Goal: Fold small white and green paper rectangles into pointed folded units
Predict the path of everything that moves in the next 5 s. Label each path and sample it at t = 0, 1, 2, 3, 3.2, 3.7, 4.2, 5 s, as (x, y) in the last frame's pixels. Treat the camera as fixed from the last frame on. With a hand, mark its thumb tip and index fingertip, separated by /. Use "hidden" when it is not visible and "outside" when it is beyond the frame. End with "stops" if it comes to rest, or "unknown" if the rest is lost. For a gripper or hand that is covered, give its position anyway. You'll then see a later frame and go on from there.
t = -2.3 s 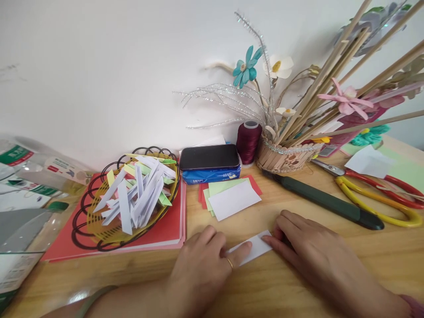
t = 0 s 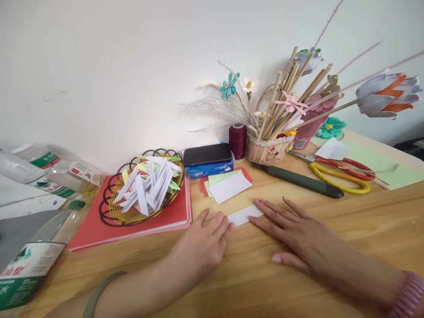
small white folding paper: (243, 216) (243, 221) (237, 219) (240, 230) (235, 230) (229, 228) (246, 221) (246, 221)
left hand: (224, 237)/(233, 224) (237, 231)/(239, 210) (229, 231)/(236, 212) (236, 234)/(247, 224) (237, 235)/(249, 226) (234, 243)/(241, 241) (233, 240)/(239, 239) (231, 240)/(228, 244)
right hand: (271, 257)/(252, 221) (267, 243)/(251, 220) (272, 225)/(255, 209) (258, 229)/(255, 237) (256, 229)/(251, 236) (262, 237)/(245, 226) (262, 237)/(245, 233) (248, 238)/(249, 242)

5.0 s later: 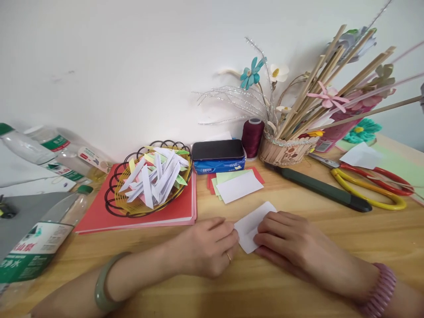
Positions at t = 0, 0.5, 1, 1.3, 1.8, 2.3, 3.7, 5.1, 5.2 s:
small white folding paper: (256, 226) (259, 230) (258, 221) (257, 221) (258, 221) (259, 222) (258, 263) stops
left hand: (238, 245)/(233, 248) (235, 239)/(234, 240) (234, 239)/(232, 242) (234, 239)/(231, 243) (241, 244)/(234, 244) (241, 243)/(236, 243) (234, 240)/(240, 237) (237, 238)/(243, 232) (237, 238)/(243, 234)
right hand: (257, 246)/(257, 248) (250, 255)/(256, 255) (253, 238)/(256, 248) (255, 235)/(257, 245) (254, 234)/(256, 244) (253, 233)/(255, 243) (264, 257)/(252, 259) (269, 247)/(254, 243) (269, 247)/(253, 242)

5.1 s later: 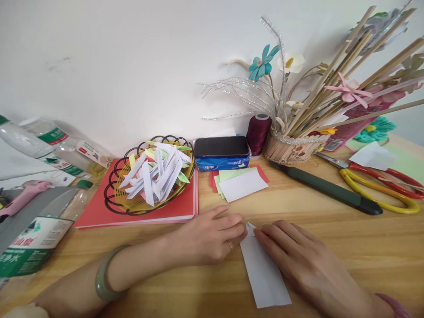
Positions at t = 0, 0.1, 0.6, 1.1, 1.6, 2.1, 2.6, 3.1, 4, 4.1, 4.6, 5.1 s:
small white folding paper: (264, 268) (264, 268) (264, 268) (265, 268) (265, 270) (261, 267) (259, 224) (257, 220) (258, 219) (259, 219) (260, 218) (262, 221)
left hand: (241, 239)/(246, 233) (241, 239)/(246, 234) (247, 240)/(248, 236) (254, 242)/(247, 224) (239, 244)/(252, 238) (233, 236)/(249, 235) (242, 244)/(246, 241) (242, 242)/(246, 238) (250, 247)/(249, 239) (250, 247)/(248, 240) (249, 246)/(249, 239) (241, 242)/(245, 237)
right hand: (276, 250)/(259, 244) (276, 250)/(257, 243) (275, 250)/(259, 245) (264, 237)/(245, 226) (279, 247)/(255, 240) (283, 267)/(271, 274) (275, 243)/(265, 240) (266, 238)/(262, 241) (265, 228)/(266, 238) (266, 229)/(267, 238) (274, 243)/(260, 243) (296, 255)/(265, 250)

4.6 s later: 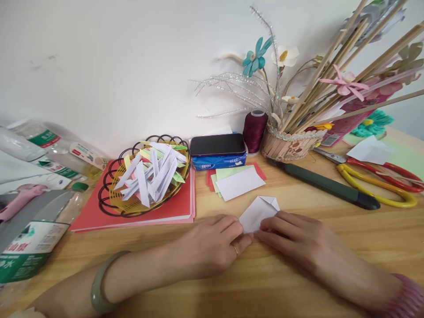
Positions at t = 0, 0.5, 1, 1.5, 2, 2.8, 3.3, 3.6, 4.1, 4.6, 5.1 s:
small white folding paper: (257, 216) (259, 219) (258, 239) (263, 259) (264, 258) (263, 259) (262, 267) (261, 268) (260, 267) (261, 268) (257, 267)
left hand: (246, 245)/(247, 237) (239, 240)/(243, 235) (237, 238)/(241, 232) (240, 239)/(244, 237) (239, 238)/(247, 232) (238, 236)/(245, 233) (240, 242)/(250, 236) (239, 244)/(250, 238) (242, 244)/(247, 239) (241, 244)/(250, 237) (230, 236)/(248, 240)
right hand: (271, 241)/(257, 241) (293, 252)/(262, 248) (267, 274)/(245, 267) (262, 228)/(263, 231) (272, 237)/(255, 233) (275, 245)/(258, 237) (269, 249)/(260, 253) (267, 242)/(255, 244) (271, 248)/(255, 247) (275, 253)/(256, 246) (274, 242)/(260, 240)

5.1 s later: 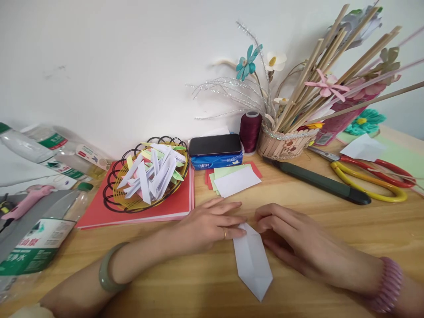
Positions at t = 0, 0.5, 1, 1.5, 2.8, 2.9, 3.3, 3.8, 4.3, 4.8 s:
small white folding paper: (252, 260) (246, 223) (245, 220) (244, 220) (245, 216) stops
left hand: (227, 231)/(243, 234) (244, 245)/(242, 235) (237, 231)/(232, 229) (234, 230)/(232, 230) (233, 220)/(231, 227) (234, 220)/(229, 226) (234, 220)/(229, 225) (230, 223)/(239, 221) (230, 242)/(234, 236) (225, 243)/(228, 235)
right hand: (267, 235)/(254, 233) (267, 235)/(259, 232) (263, 226)/(262, 230) (261, 220)/(263, 229) (261, 215)/(267, 224) (261, 214)/(267, 224) (261, 215)/(267, 224) (263, 229)/(251, 228) (272, 235)/(257, 228) (277, 231)/(263, 233)

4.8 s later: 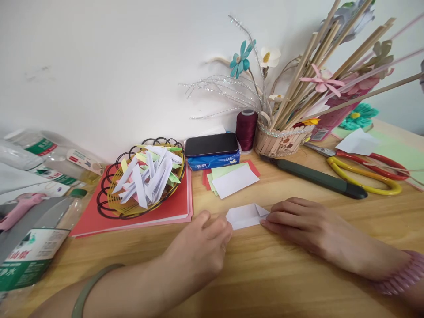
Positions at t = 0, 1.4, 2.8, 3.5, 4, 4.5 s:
small white folding paper: (246, 216) (244, 220) (246, 225) (243, 225) (245, 221) (244, 221)
left hand: (225, 244)/(228, 236) (243, 240)/(243, 225) (237, 234)/(231, 231) (232, 232)/(230, 235) (230, 224)/(230, 232) (226, 223)/(227, 229)
right hand: (277, 230)/(263, 232) (273, 274)/(248, 276) (264, 231)/(253, 222) (265, 223)/(260, 227) (262, 218)/(262, 226) (263, 215)/(265, 223)

